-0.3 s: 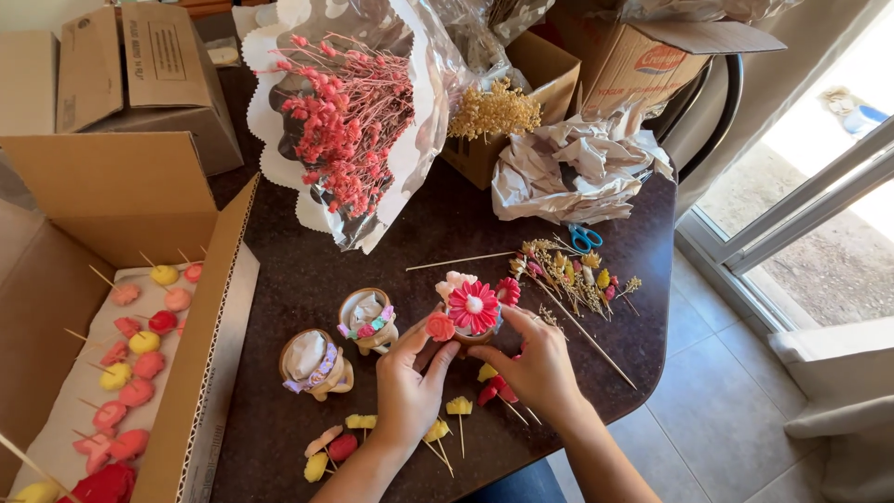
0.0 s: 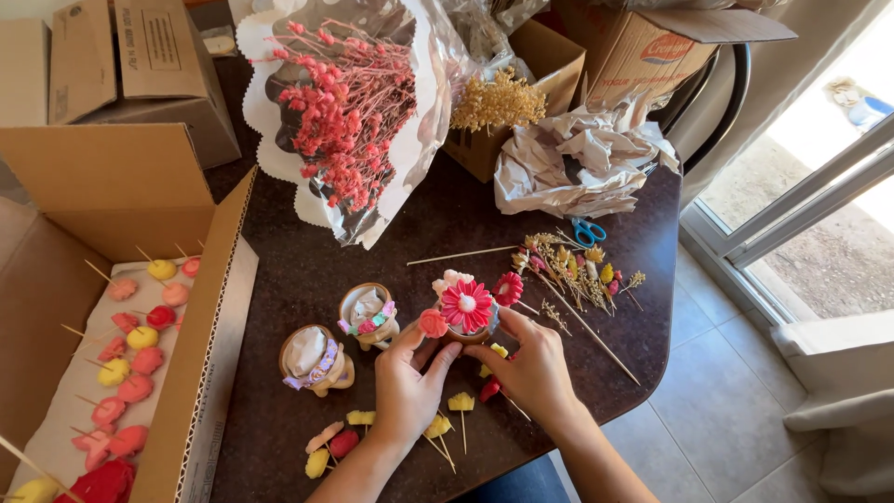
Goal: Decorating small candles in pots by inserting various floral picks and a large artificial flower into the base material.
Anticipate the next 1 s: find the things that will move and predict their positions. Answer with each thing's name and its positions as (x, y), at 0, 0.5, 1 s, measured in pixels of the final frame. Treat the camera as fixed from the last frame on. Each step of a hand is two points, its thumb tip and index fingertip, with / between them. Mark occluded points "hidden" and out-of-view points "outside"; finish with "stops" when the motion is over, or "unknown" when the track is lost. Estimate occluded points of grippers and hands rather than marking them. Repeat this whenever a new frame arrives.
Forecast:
left hand: (458, 344)/(453, 326) (459, 351)/(445, 316) (421, 413)/(429, 407)
right hand: (466, 348)/(485, 325) (477, 358)/(497, 308) (552, 405)/(550, 405)

